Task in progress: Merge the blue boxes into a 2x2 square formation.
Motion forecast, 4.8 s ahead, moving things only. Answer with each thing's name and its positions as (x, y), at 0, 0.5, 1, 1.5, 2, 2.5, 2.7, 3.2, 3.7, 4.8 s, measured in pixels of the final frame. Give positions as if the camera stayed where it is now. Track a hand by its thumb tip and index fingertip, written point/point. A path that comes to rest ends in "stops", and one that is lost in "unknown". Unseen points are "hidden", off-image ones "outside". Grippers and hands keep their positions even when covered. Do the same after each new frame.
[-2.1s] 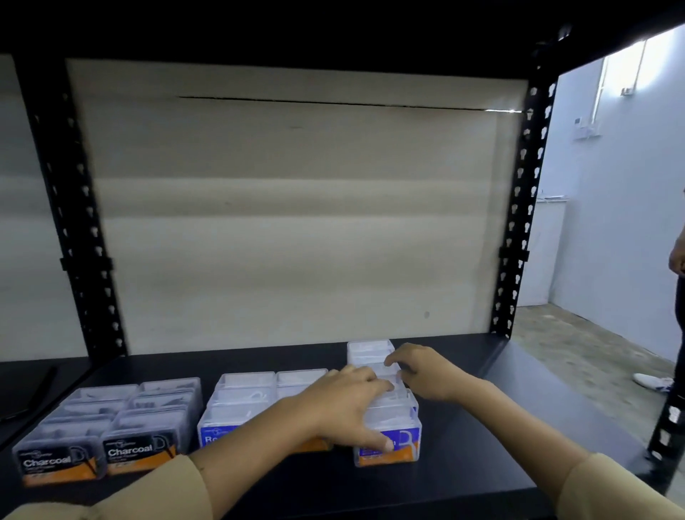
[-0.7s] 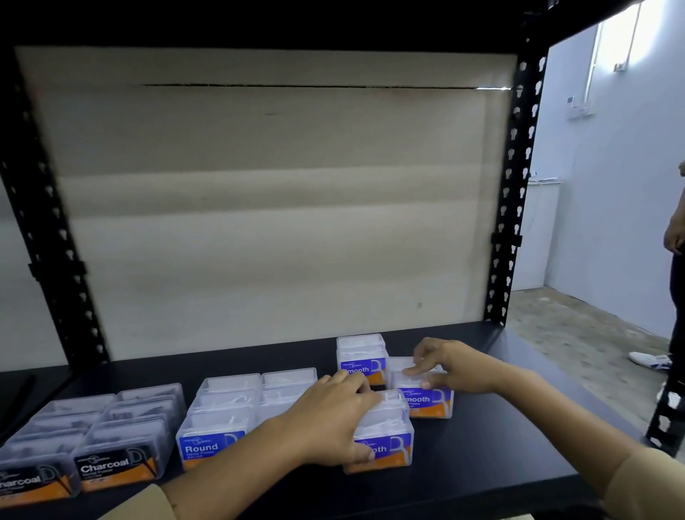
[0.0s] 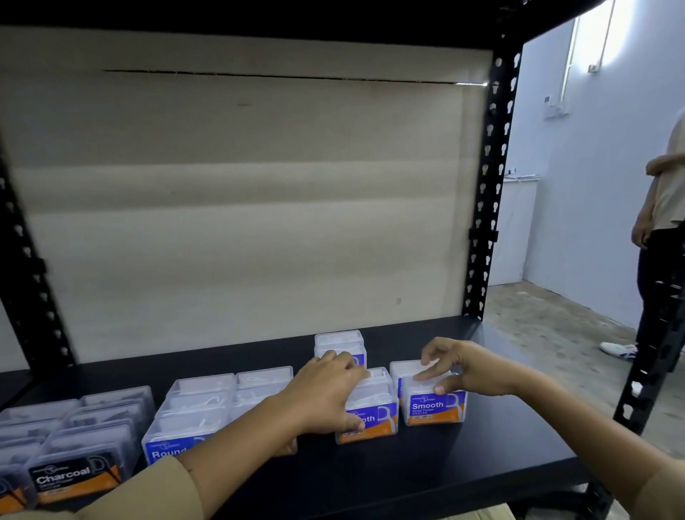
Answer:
blue Smooth floss box: (342, 353) (342, 353) (342, 353) (342, 353) (338, 358) (339, 359) (340, 359) (353, 360) (353, 360) (363, 366)
blue Smooth floss box: (338, 338) (338, 338) (338, 338) (338, 338) (341, 339) (384, 350) (399, 352) (403, 355) stops
left hand: (368, 421)/(372, 362) (368, 418)/(369, 364) (374, 399)/(367, 350) (333, 360)/(330, 328) (329, 356)/(331, 330) (333, 355)/(335, 341) (333, 357)/(335, 345) (344, 356)/(349, 347) (354, 354)/(356, 350) (390, 407)/(376, 349)
right hand: (427, 388)/(409, 377) (416, 393)/(402, 385) (406, 377)/(391, 362) (357, 346)/(349, 323) (345, 342)/(341, 330) (399, 343)/(384, 334) (417, 345)/(399, 337) (418, 340)/(401, 339) (399, 343)/(388, 348) (406, 396)/(392, 340)

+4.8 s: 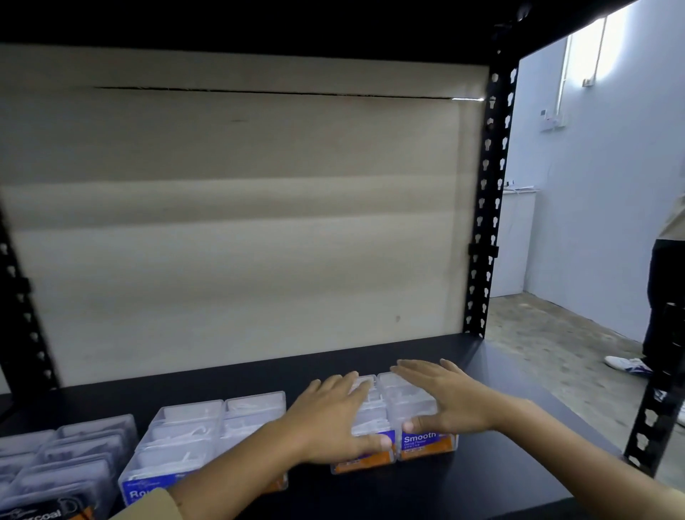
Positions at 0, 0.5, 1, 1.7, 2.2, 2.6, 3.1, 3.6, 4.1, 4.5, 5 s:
left hand: (388, 439)/(373, 373) (387, 451)/(377, 379) (387, 445)/(379, 373) (323, 445)/(318, 366) (201, 501)/(205, 396) (202, 496)/(201, 393) (211, 483)/(211, 387) (212, 480)/(213, 386) outside/(62, 406) outside/(9, 423) outside/(22, 418)
right hand: (404, 428)/(390, 364) (411, 446)/(394, 371) (415, 442)/(396, 370) (331, 448)/(331, 384) (224, 494)/(233, 398) (218, 492)/(226, 401) (229, 480)/(233, 396) (230, 480)/(235, 394) outside/(95, 420) outside/(44, 429) outside/(57, 425)

